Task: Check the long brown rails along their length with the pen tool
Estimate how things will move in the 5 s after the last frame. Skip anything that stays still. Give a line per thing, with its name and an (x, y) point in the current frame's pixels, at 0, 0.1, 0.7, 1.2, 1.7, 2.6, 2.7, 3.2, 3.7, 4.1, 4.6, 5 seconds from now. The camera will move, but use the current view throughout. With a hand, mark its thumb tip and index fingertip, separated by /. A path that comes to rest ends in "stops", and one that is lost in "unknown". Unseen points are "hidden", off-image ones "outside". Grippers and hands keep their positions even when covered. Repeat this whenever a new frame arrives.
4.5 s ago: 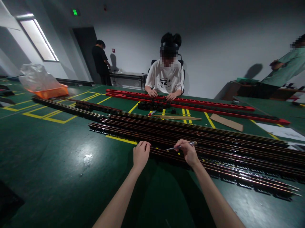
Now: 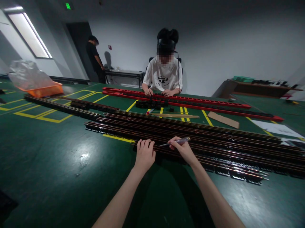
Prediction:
silver pen tool: (175, 142) (176, 142) (178, 142) (178, 142) (176, 143) (176, 142) (177, 142) (179, 142) (182, 142) (182, 142) (178, 143) (176, 143)
long brown rail: (189, 160) (189, 160) (189, 160) (189, 160) (186, 159) (182, 158) (181, 158) (180, 158) (181, 159) (181, 159) (178, 157) (174, 157)
left hand: (152, 149)/(155, 144) (152, 149)/(155, 144) (152, 149)/(155, 144) (159, 153)/(157, 144) (160, 152)/(154, 144) (157, 150)/(152, 142) (156, 149)/(153, 142) (155, 149)/(153, 142) (155, 149)/(153, 142) (155, 149)/(153, 142) (153, 149)/(155, 143) (150, 149)/(154, 143)
right hand: (170, 140)/(169, 144) (170, 140)/(170, 144) (173, 139)/(172, 144) (173, 139)/(172, 143) (170, 140)/(169, 144) (171, 140)/(170, 144) (171, 140)/(171, 144) (174, 141)/(173, 144) (176, 140)/(176, 144) (176, 140)/(176, 144) (172, 140)/(172, 144) (169, 141)/(168, 144)

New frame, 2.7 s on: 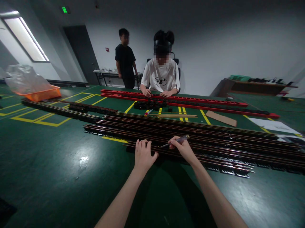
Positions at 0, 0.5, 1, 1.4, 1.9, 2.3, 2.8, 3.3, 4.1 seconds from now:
long brown rail: (180, 158) (178, 158) (179, 158) (179, 158) (176, 157) (173, 156) stops

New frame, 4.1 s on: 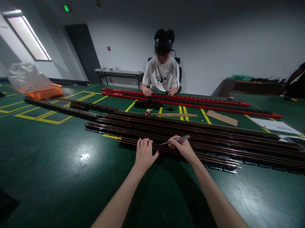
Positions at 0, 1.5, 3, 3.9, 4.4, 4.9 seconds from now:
silver pen tool: (175, 141) (182, 141) (174, 142) (178, 141) stops
long brown rail: (171, 155) (170, 154) (163, 152) (163, 152) (162, 152) (158, 151)
left hand: (157, 149)/(153, 143) (156, 148)/(152, 143) (149, 148)/(154, 143) (160, 151)/(155, 143) (159, 150)/(154, 143) (156, 149)/(153, 142)
right hand: (169, 139)/(169, 142) (177, 139)/(177, 143) (168, 140)/(168, 143) (171, 139)/(171, 143) stops

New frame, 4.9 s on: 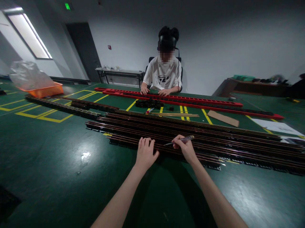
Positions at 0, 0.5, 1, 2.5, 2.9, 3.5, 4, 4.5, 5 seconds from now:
long brown rail: (159, 151) (159, 151) (159, 151) (152, 149) stops

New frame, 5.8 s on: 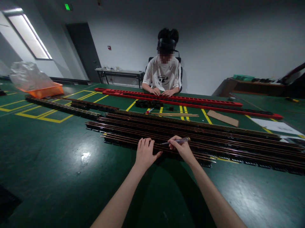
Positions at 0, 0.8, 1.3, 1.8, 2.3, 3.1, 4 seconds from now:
silver pen tool: (175, 142) (176, 142) (178, 141) (180, 141) (181, 141) (182, 141) (178, 142)
long brown rail: (152, 149) (152, 149) (152, 149) (151, 149) (149, 148) (147, 148) (143, 147)
left hand: (161, 150)/(154, 143) (161, 150)/(155, 143) (161, 150)/(155, 143) (159, 149)/(154, 142) (158, 148)/(153, 142) (156, 148)/(153, 141) (153, 149)/(157, 144)
right hand: (169, 139)/(169, 143) (171, 139)/(170, 143) (172, 139)/(172, 143) (174, 138)/(174, 143) (177, 139)/(176, 144) (177, 139)/(177, 144) (172, 140)/(172, 144)

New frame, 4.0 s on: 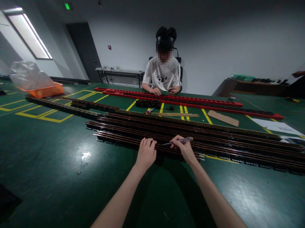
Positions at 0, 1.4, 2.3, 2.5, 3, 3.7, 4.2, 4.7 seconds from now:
long brown rail: (143, 146) (142, 146) (139, 145) (139, 145) (138, 144) (136, 144) (134, 143) (133, 144)
left hand: (153, 148)/(157, 143) (163, 152)/(156, 143) (159, 150)/(155, 142) (159, 149)/(155, 142) (158, 149)/(155, 142) (155, 148)/(155, 141) (153, 149)/(157, 142) (160, 151)/(157, 143)
right hand: (172, 139)/(172, 143) (172, 140)/(172, 144) (175, 139)/(174, 143) (176, 139)/(175, 143) (179, 139)/(178, 143) (175, 140)/(175, 143) (171, 140)/(172, 144) (172, 140)/(172, 144)

